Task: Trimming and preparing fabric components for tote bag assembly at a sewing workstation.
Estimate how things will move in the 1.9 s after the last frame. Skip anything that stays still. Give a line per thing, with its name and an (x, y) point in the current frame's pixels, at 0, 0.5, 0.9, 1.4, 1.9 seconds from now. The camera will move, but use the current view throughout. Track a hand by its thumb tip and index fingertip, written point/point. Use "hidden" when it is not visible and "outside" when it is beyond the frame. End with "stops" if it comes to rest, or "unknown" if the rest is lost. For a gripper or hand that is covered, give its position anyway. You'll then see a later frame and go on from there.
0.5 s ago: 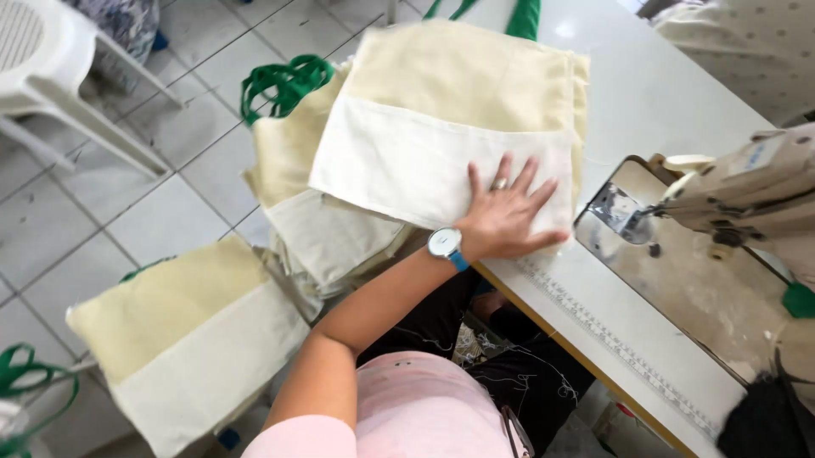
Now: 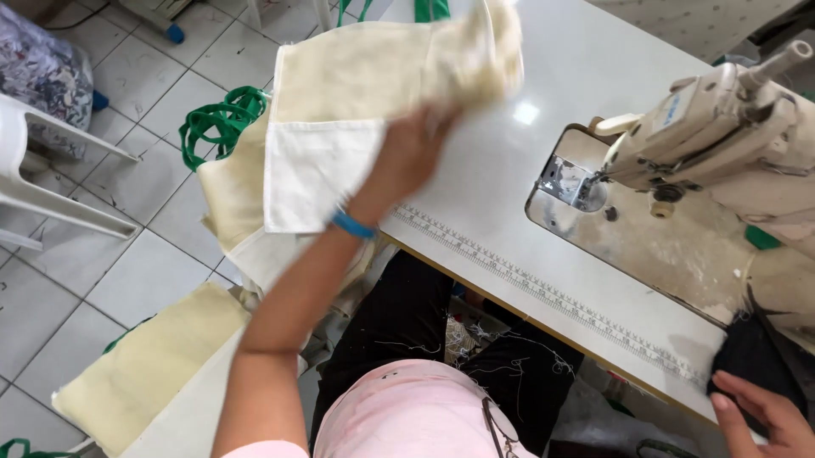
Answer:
stack of cream tote bags with white pockets and green handles: (382, 112) (413, 125) (438, 135) stops
right hand: (715, 392)/(720, 376) (709, 391)/(710, 379) (676, 372)/(678, 357) (682, 381)/(680, 369) (505, 298)/(507, 281)

